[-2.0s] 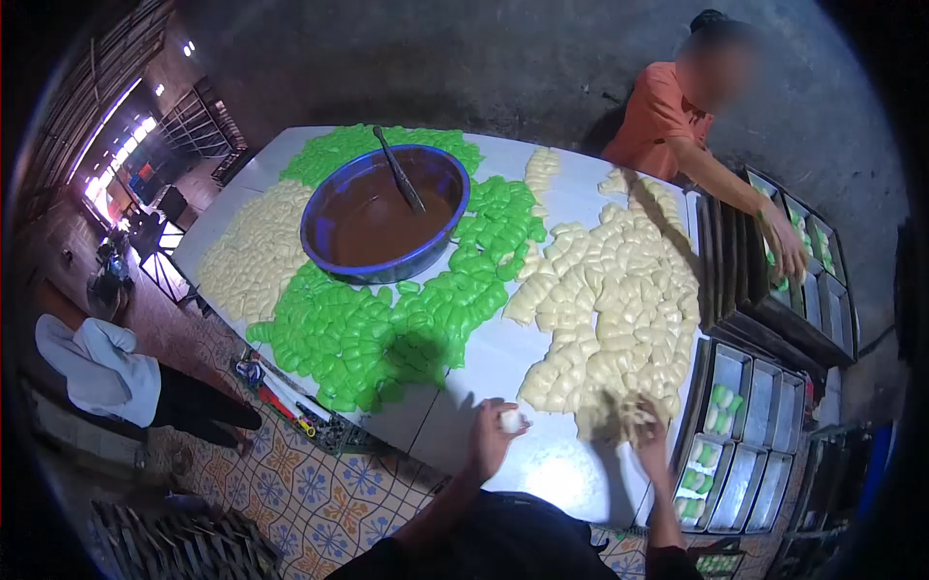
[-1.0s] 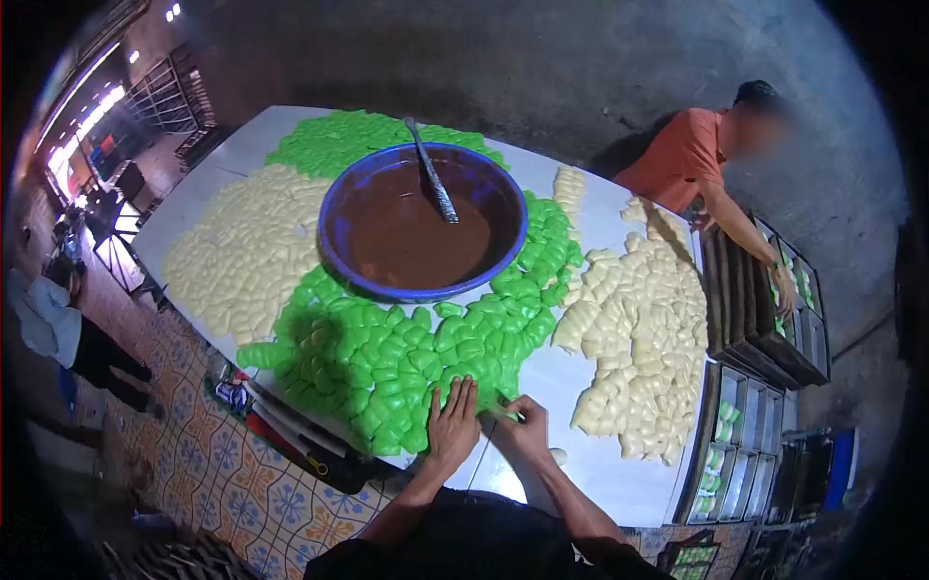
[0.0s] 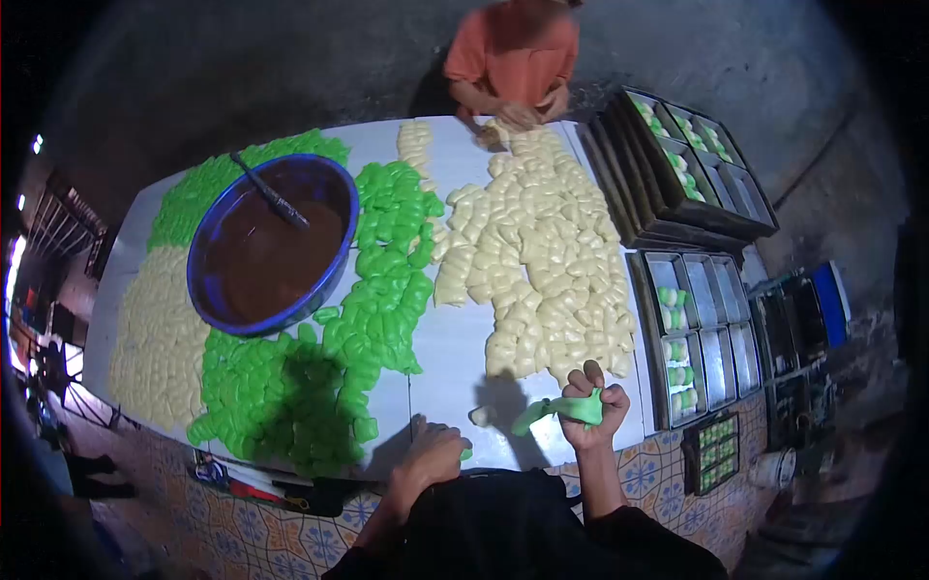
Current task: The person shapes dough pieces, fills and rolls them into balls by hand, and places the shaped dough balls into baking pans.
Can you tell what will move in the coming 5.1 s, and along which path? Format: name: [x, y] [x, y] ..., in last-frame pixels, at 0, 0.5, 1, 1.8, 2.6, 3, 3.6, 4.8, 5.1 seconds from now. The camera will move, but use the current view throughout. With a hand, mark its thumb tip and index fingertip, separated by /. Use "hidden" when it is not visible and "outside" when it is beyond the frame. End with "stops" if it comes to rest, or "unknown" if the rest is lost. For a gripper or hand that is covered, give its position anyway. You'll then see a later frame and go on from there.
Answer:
stretchy green dough piece: [572, 409] [581, 393] [648, 413] [582, 407] stops
green dough piece: hidden [461, 421] [405, 393] [501, 421] [458, 403] [452, 379] [315, 273] [475, 418] [478, 399]
left hand: [459, 476]/[474, 442] [454, 408]/[450, 415] [377, 384]/[382, 374] [391, 398]/[399, 390] [449, 406]/[446, 394] [365, 393]/[437, 365] [306, 233]/[316, 272] [471, 426]/[445, 388] [419, 412]/[404, 391]
right hand: [610, 395]/[600, 388] [632, 372]/[626, 361] [697, 399]/[689, 391] [550, 428]/[547, 417] [457, 402]/[450, 390] [442, 412]/[426, 364] [452, 366]/[444, 328] [473, 414]/[477, 374] [482, 417]/[463, 396]

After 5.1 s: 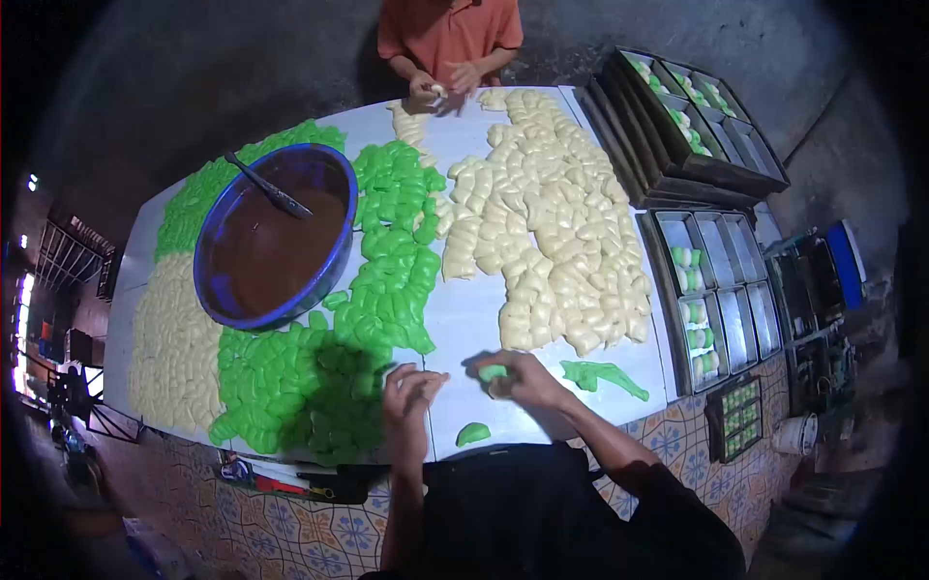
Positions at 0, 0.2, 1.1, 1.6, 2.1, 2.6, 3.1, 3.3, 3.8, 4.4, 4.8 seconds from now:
green dough piece: [473, 432] [473, 432] [440, 401] [439, 407] [442, 414] [442, 414] [442, 414] [442, 414] [442, 414] hidden hidden
cream dough piece: hidden hidden hidden [567, 301] [595, 220] [472, 348] [467, 361] [452, 317] [320, 246] [457, 349] [488, 376]
left hand: [432, 390]/[415, 370] [398, 398]/[395, 384] [435, 394]/[433, 380] [455, 400]/[440, 400] [432, 376]/[429, 373] [446, 340]/[460, 318] [442, 361]/[449, 346] [328, 350]/[436, 301] [315, 228]/[313, 237] [457, 363]/[456, 346] [485, 380]/[480, 377]
right hand: [497, 391]/[476, 370] [502, 384]/[489, 361] [474, 408]/[466, 384] [565, 307]/[556, 293] [592, 213]/[594, 208] [488, 356]/[479, 334] [442, 376]/[428, 346] [477, 350]/[441, 309] [447, 329]/[448, 284] [467, 358]/[457, 338] [488, 382]/[481, 356]

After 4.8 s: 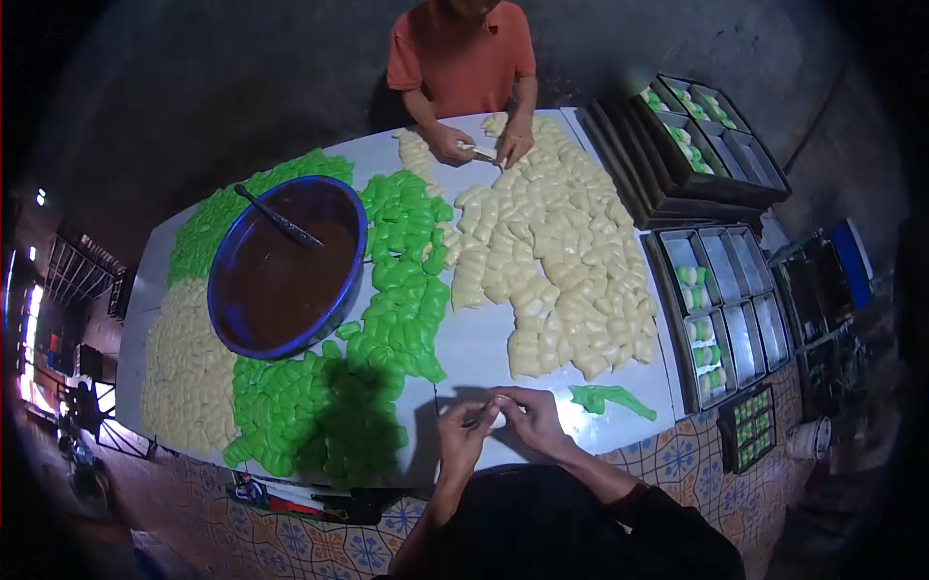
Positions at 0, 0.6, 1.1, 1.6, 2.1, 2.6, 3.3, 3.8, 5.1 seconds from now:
cream dough ball: [508, 416] [508, 416] [506, 416] [702, 267] [719, 280] hidden hidden hidden hidden
green dough piece: hidden hidden hidden hidden [584, 377] [540, 399] [307, 273] [427, 365] [539, 427]
cream dough piece: [496, 405] [496, 385] [509, 398] hidden hidden hidden hidden hidden hidden
left hand: [493, 408]/[489, 405] [472, 394]/[469, 379] [479, 439]/[471, 413] [503, 388]/[499, 377] [597, 348]/[584, 332] [547, 397]/[539, 391] [310, 257]/[309, 268] [371, 351]/[407, 342] [499, 428]/[492, 413]
right hand: [497, 411]/[490, 386] [509, 396]/[494, 379] [507, 422]/[501, 408] [687, 267]/[693, 257] [644, 334]/[639, 310] [555, 390]/[546, 379] [450, 406]/[445, 337] [435, 366]/[419, 363] [606, 404]/[613, 378]

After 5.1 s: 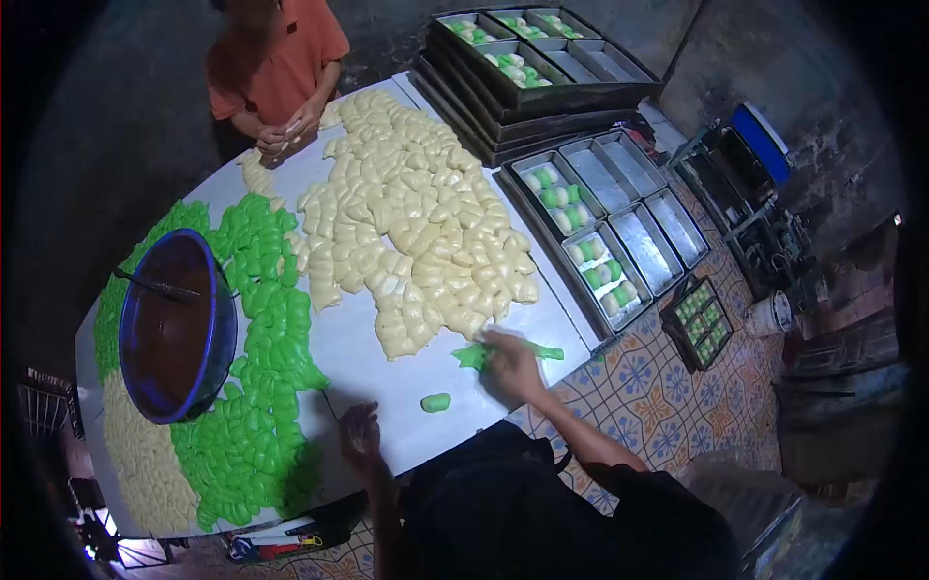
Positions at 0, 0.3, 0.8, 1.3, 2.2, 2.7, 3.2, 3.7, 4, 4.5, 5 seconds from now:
cream dough piece: hidden [528, 309] [402, 393] [274, 383] [308, 366] [399, 414] [430, 379] [425, 396] stops
green dough piece: hidden hidden hidden hidden hidden hidden hidden [467, 359] [443, 383] [362, 431] [365, 437]
left hand: [373, 421]/[364, 407] [393, 411]/[395, 406] [403, 396]/[399, 377] [224, 440]/[270, 366] [311, 378]/[314, 359] [393, 401]/[380, 387] [396, 413]/[379, 391] [419, 405]/[404, 377] [405, 392]/[401, 374] [333, 414]/[358, 423] [341, 422]/[364, 412]
right hand: [492, 360]/[490, 331] [522, 324]/[525, 306] [411, 393]/[405, 368] [332, 417]/[310, 367] [337, 377]/[331, 362] [402, 402]/[393, 389] [439, 388]/[425, 377] [477, 376]/[477, 358] [439, 384]/[438, 371] [510, 372]/[511, 347] [536, 366]/[540, 345]

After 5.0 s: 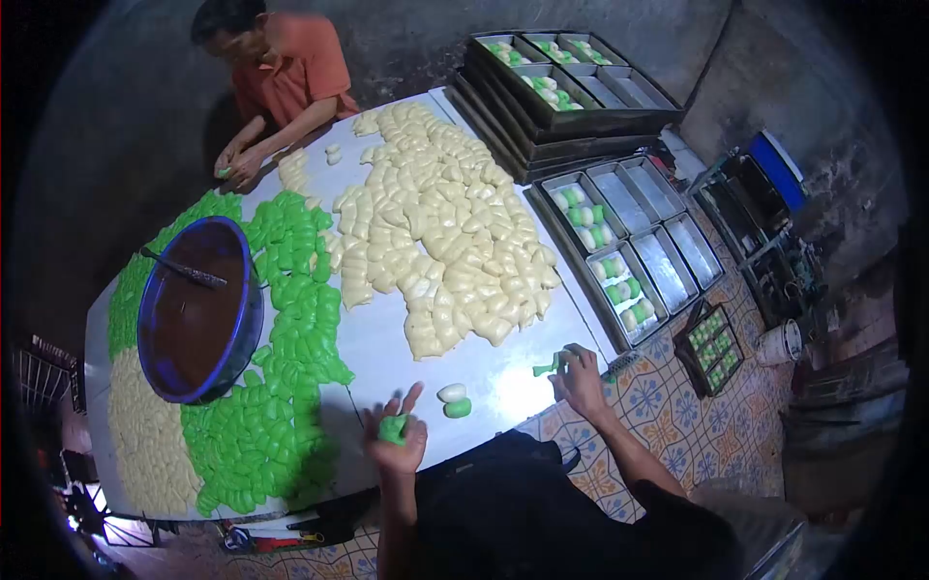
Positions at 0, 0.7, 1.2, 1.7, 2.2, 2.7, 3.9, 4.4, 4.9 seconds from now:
green dough piece: [457, 407] [457, 407] [457, 407] [457, 407] [457, 407] [457, 407] [457, 410] [612, 228] [630, 222]
stretchy green dough piece: [559, 362] [527, 360] stops
green dough piece: [392, 428] [393, 422] [357, 397] [209, 300] [314, 337] [397, 369] [452, 380] hidden hidden
left hand: [368, 412]/[392, 403] [346, 401]/[383, 364] [368, 399]/[367, 392] [197, 281]/[209, 293] [239, 330]/[306, 319] [391, 383]/[390, 371] [403, 416]/[406, 412] [378, 380]/[382, 374] [378, 380]/[383, 372]
right hand: [557, 374]/[562, 354] [402, 426]/[385, 407] [340, 393]/[329, 377] [345, 361]/[341, 310] [346, 330]/[331, 336] [402, 367]/[394, 349] [455, 414]/[441, 387] [605, 228]/[616, 216] [627, 225]/[628, 215]

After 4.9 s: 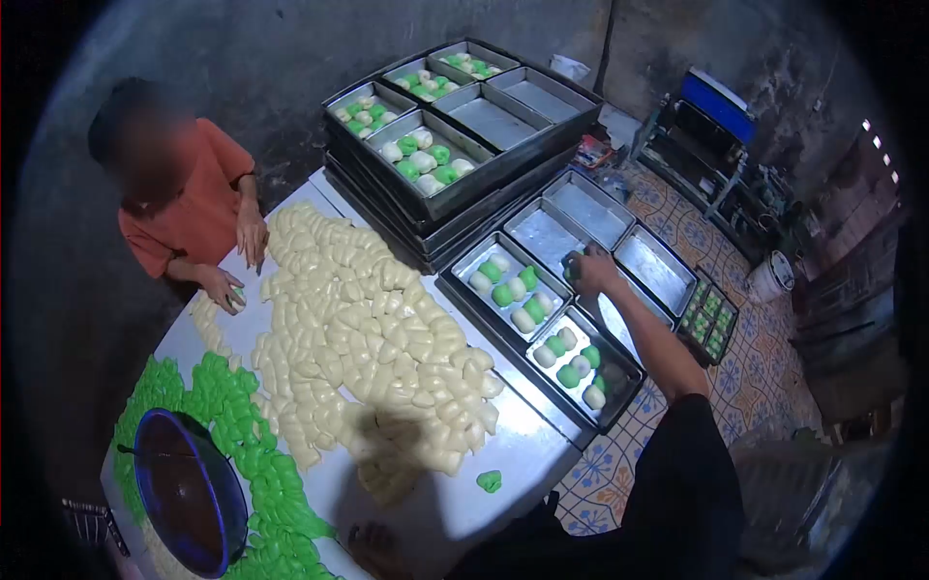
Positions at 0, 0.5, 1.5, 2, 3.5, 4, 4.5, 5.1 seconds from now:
green dough piece: [572, 267] [556, 253] [553, 262] stops
stretchy green dough piece: [489, 480] [489, 480] [489, 480] [489, 480] [489, 480] [489, 480] [489, 480] [454, 512]
cream dough piece: hidden hidden [495, 432] [381, 575] [199, 511] [330, 552] [397, 576] [409, 562]
left hand: [355, 535]/[357, 524] [357, 540]/[356, 529] [381, 571]/[381, 564] [387, 572]/[376, 550] [189, 517]/[208, 497] [343, 562]/[323, 542] [393, 572]/[386, 566] outside/[377, 577]
right hand: [569, 278]/[568, 261] [552, 259]/[564, 230] [492, 441]/[495, 435] outside [311, 538]/[304, 500] [355, 560]/[328, 557] [388, 577]/[371, 560] [444, 537]/[429, 525]

